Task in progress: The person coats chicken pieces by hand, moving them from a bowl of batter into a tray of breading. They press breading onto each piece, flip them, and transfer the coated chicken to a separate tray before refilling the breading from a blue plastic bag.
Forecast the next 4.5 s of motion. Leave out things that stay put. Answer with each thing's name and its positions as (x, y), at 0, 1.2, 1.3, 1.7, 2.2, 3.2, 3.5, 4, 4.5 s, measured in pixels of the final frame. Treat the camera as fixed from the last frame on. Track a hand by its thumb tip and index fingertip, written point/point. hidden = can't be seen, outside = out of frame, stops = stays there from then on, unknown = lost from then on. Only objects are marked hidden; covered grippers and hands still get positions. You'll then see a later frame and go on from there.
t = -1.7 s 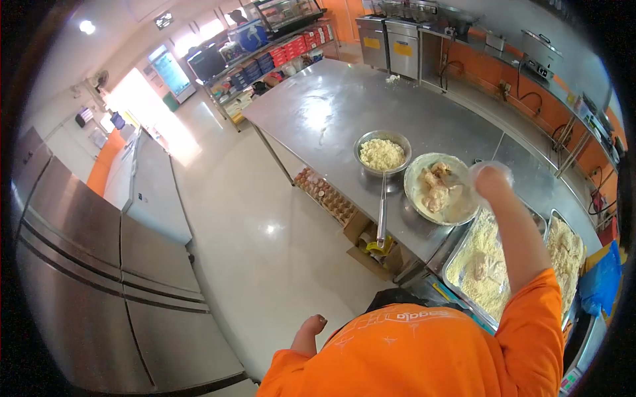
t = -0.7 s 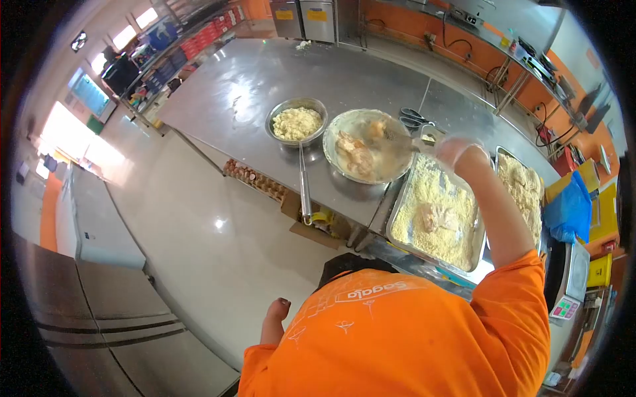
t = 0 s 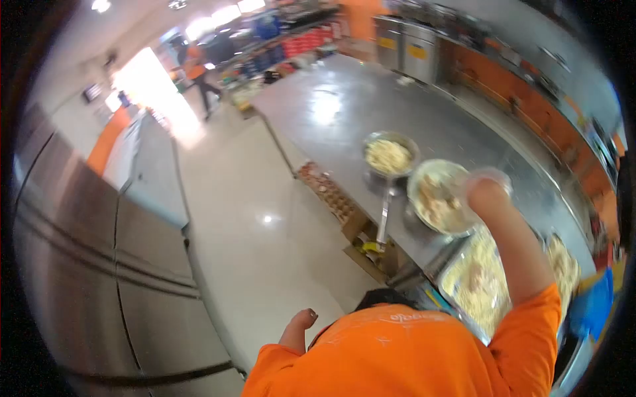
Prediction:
metal tongs: (459, 191) (467, 194) (467, 198) (473, 201) (454, 181) (473, 220) (466, 209) (466, 195) (480, 204)
battered raw chicken piece: (433, 201) (432, 195) (429, 196) (428, 198) (429, 194) (437, 196) (435, 194) (437, 189) (449, 190)
right hand: (472, 190)/(473, 187) (477, 185)/(491, 188) (477, 187)/(493, 182) (487, 186)/(487, 178) (477, 172)/(486, 170) (497, 239)/(494, 220) (492, 226)/(488, 209) (482, 209)/(485, 207) (493, 239)/(495, 235)

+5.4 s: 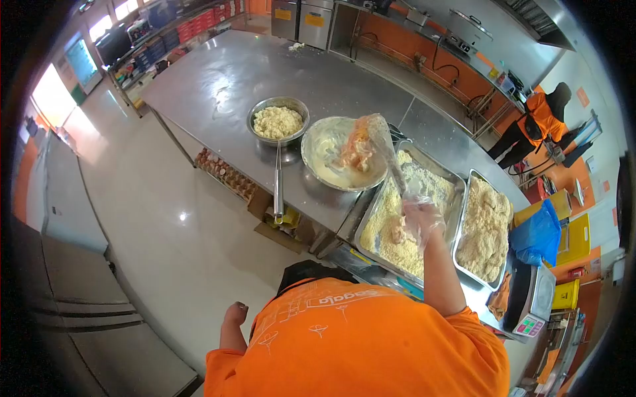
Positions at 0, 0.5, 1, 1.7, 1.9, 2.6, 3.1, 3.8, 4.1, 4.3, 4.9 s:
metal tongs: (392, 164) (397, 163) (398, 155) (379, 174) (379, 160) (389, 159) (391, 171) (385, 150) (367, 152) (374, 152) (374, 152)
battered raw chicken piece: (359, 145) (362, 143) (349, 159) (335, 162) (333, 159) (338, 158) stops
left hand: (247, 307)/(243, 307) (245, 305)/(242, 304) (247, 304)/(243, 303) (246, 308)/(243, 306) (244, 303)/(240, 303) (244, 302)/(241, 301) (244, 307)/(241, 307) (240, 301)/(237, 300) (240, 297)/(237, 295) (250, 290)/(247, 288) (305, 270)/(302, 266)
right hand: (404, 203)/(403, 206) (406, 202)/(404, 210) (414, 191)/(413, 190) (410, 181)/(409, 172) (408, 174)/(409, 172) (423, 172)/(417, 158) (417, 171)/(411, 162) (404, 151)/(416, 164) (399, 155)/(405, 154) (432, 169)/(435, 159) (432, 277)/(431, 278)

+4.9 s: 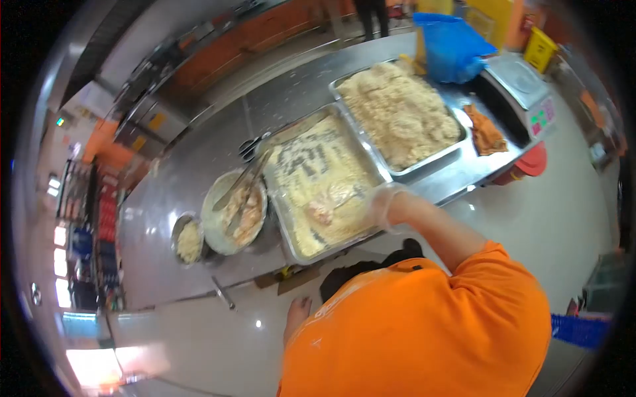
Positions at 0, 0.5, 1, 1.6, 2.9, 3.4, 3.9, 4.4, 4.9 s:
blue plastic bag of breading: (450, 48) (450, 48) (450, 48) (450, 48) (450, 48) (450, 48) (450, 48) (455, 54) (480, 34)
left hand: (310, 299)/(308, 297) (350, 309)/(350, 308) (363, 342)/(364, 343) (314, 344)/(315, 346) (315, 333)/(315, 333) (328, 310)/(328, 310) (469, 86)/(457, 65) (459, 31)/(449, 19) (486, 4)/(482, 3)
right hand: (379, 218)/(382, 218) (356, 221)/(332, 220) (319, 239)/(302, 234) (308, 173)/(311, 167) (354, 206)/(347, 197) (355, 205)/(346, 202) (464, 109)/(458, 114) (551, 152)/(547, 151) (536, 130)/(526, 126)

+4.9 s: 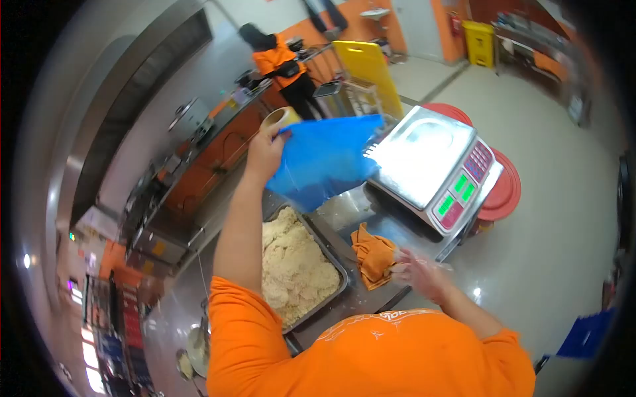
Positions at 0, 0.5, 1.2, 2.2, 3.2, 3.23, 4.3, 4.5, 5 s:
blue plastic bag of breading: (320, 159) (237, 236) (215, 303) (222, 323) (300, 161) (301, 159) (333, 173) stops
left hand: (286, 133)/(287, 131) (161, 277)/(167, 269) (196, 340)/(198, 332) (161, 310)/(162, 304) (245, 134)/(252, 137) (248, 130)/(255, 133) (214, 294)/(212, 284) (231, 381)/(233, 376) outside
right hand: (415, 255)/(401, 254) (273, 269)/(271, 244) (197, 305)/(190, 291) (284, 346)/(281, 336) (461, 231)/(457, 224) (462, 233)/(458, 225) (352, 271)/(345, 261) (272, 328)/(268, 319) (236, 355)/(225, 343)

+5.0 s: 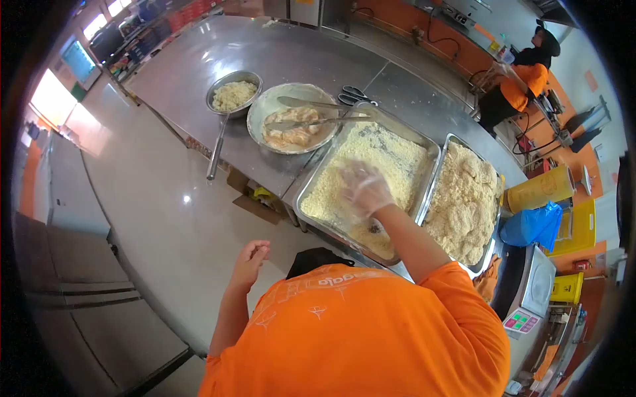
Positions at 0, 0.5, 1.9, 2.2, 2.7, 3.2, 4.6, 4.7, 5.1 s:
left hand: (264, 248)/(268, 244) (261, 236)/(266, 233) (259, 230)/(262, 228) (254, 225)/(257, 225) (250, 229)/(254, 227) (260, 224)/(264, 222) (262, 222)/(266, 219) (263, 222)/(267, 219) (260, 231)/(263, 229)
right hand: (346, 185)/(349, 160) (334, 171)/(344, 160) (343, 151)/(355, 146) (344, 157)/(348, 141) (345, 199)/(341, 181) (348, 182)/(352, 168) (391, 195)/(392, 186) (391, 213)/(394, 205) (341, 223)/(346, 198)

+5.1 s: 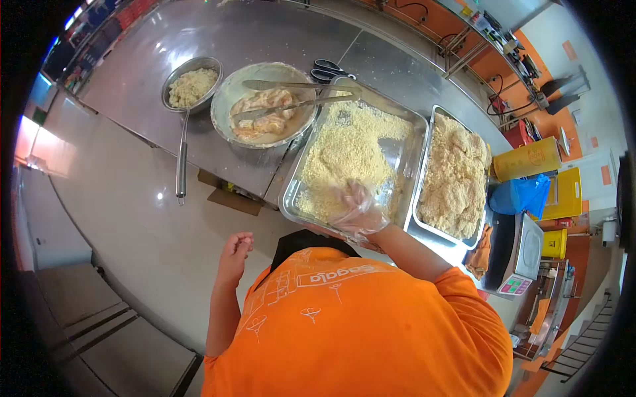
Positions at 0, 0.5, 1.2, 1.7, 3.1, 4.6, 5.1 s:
left hand: (247, 240)/(250, 236) (236, 247)/(239, 243) (238, 247)/(240, 244) (220, 254)/(223, 250) (240, 244)/(243, 241) (247, 234)/(250, 230) (99, 255)/(88, 233)
right hand: (333, 216)/(335, 188) (344, 184)/(342, 176) (325, 152)/(318, 138) (333, 138)/(330, 133) (375, 170)/(381, 157) (380, 157)/(380, 149) (372, 158)/(373, 150)

